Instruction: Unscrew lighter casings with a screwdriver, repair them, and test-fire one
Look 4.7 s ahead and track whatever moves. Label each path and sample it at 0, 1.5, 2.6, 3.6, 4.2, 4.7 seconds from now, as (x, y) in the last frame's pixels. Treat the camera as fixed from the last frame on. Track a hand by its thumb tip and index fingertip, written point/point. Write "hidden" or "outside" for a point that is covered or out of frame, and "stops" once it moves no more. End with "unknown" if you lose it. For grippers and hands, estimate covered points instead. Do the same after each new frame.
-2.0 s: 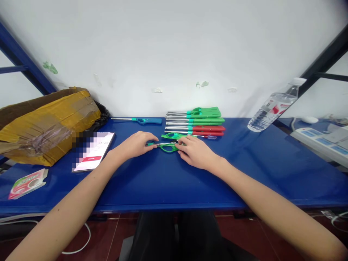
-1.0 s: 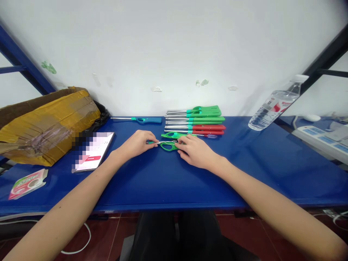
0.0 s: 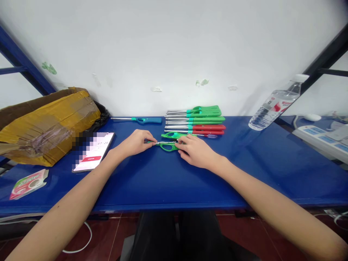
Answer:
left hand: (156, 143)/(159, 144) (156, 142)/(158, 143) (158, 143)/(160, 142) (158, 145)/(161, 145) (160, 149)/(164, 143) (160, 147)/(162, 145)
right hand: (179, 151)/(176, 149) (179, 151)/(176, 149) (179, 152)/(175, 149) (179, 152)/(176, 149) (183, 147)/(176, 142) (188, 144)/(184, 145)

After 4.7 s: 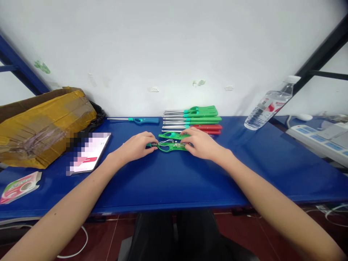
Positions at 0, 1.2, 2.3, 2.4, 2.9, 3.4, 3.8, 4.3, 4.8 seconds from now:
small teal lighter trigger: (168, 134) (168, 134) (168, 134) (168, 134) (168, 134) (168, 134) (166, 135) (163, 136) (160, 137)
left hand: (157, 147)/(159, 145) (167, 150)/(171, 141) (167, 151)/(170, 143) (168, 151)/(169, 145) (168, 150)/(170, 146) (167, 150)/(169, 143) (169, 133)/(170, 131) (173, 133)/(174, 133) (162, 133)/(163, 131)
right hand: (186, 144)/(182, 145) (176, 141)/(174, 144) (177, 140)/(173, 140) (177, 140)/(173, 139) (177, 142)/(171, 142) (177, 146)/(172, 144) (176, 144)/(170, 143) (175, 143)/(173, 144) (175, 144)/(173, 144)

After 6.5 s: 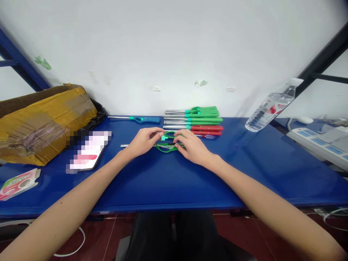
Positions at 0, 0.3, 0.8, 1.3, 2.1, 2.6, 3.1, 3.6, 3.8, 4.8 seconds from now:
left hand: (165, 134)/(166, 134) (166, 136)/(166, 136) (167, 141)/(166, 136) (167, 144)/(166, 139) (167, 142)/(169, 138) (169, 146)/(169, 141) (169, 147)/(168, 143) (168, 149)/(169, 140) (169, 149)/(170, 139) (171, 149)/(171, 141)

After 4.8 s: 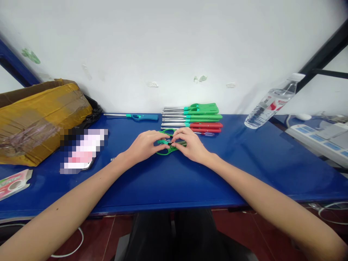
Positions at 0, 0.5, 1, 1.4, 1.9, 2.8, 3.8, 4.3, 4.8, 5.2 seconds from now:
left hand: (170, 147)/(170, 139) (171, 146)/(169, 142) (171, 148)/(170, 143) (168, 151)/(172, 143) (165, 147)/(169, 143) (161, 146)/(168, 147) (163, 148)/(168, 143) (161, 149)/(161, 144) (157, 148)/(159, 148) (157, 147)/(158, 148)
right hand: (173, 144)/(172, 144) (172, 144)/(172, 144) (172, 145)/(172, 146) (172, 146)/(172, 147) (173, 147)/(173, 147) (172, 148)/(173, 149) (168, 152)/(165, 141) (167, 149)/(163, 145) stops

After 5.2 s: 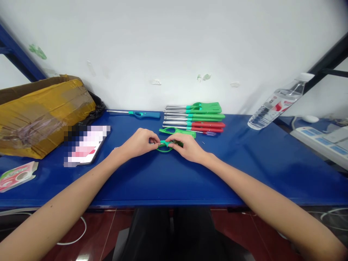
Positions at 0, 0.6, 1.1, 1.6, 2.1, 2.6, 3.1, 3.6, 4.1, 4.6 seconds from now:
left hand: (159, 144)/(160, 146) (160, 145)/(159, 146) (159, 144)/(160, 145) (159, 144)/(162, 144) (163, 146)/(165, 147) (163, 146)/(166, 146) (168, 149)/(165, 148) stops
right hand: (169, 145)/(165, 143) (169, 145)/(164, 144) (170, 146)/(164, 146) (170, 147)/(163, 146) (172, 147)/(165, 146) (176, 145)/(173, 147) (176, 144)/(174, 146) (174, 146)/(173, 148) stops

